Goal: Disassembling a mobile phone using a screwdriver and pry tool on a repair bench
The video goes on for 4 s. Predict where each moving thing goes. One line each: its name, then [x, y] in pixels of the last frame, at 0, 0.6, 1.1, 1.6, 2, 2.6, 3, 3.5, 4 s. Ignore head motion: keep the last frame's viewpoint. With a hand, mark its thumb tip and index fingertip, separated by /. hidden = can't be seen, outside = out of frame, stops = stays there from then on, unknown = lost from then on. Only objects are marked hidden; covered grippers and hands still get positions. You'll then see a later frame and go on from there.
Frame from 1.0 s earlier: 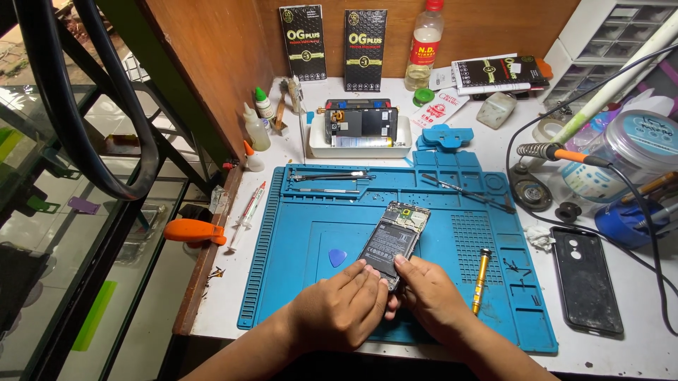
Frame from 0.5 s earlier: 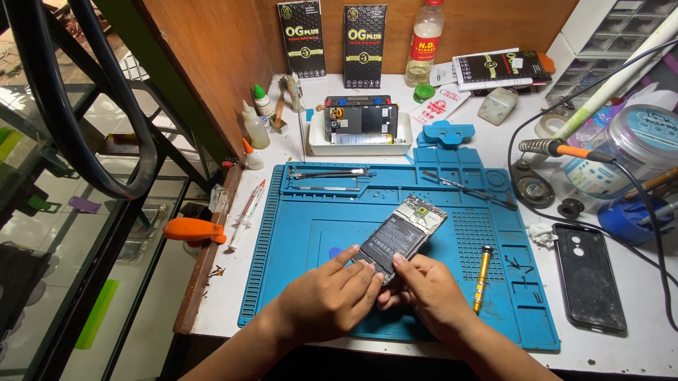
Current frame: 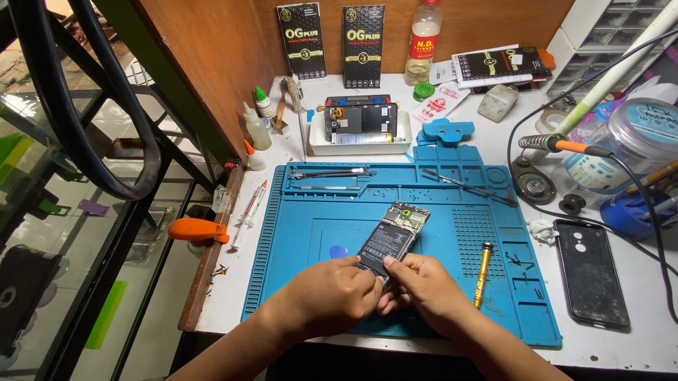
opened smartphone with exposed battery: [392, 244] [398, 243] [395, 245] [399, 241] [407, 237] [406, 239] [408, 239] [411, 240] [424, 263]
left hand: [377, 287]/[373, 284] [391, 292]/[383, 274] [390, 293]/[381, 276] [386, 290]/[377, 281] [380, 300]/[377, 291] [380, 306]/[373, 303] [381, 307]/[377, 304] [372, 294]/[346, 253] [372, 279]/[358, 247]
right hand: [386, 260]/[383, 277] [390, 256]/[383, 271] [388, 256]/[388, 275] [391, 257]/[379, 269] [396, 263]/[380, 273] [399, 272]/[382, 277] [400, 273]/[383, 281] [397, 275]/[375, 289] [385, 278]/[376, 260]

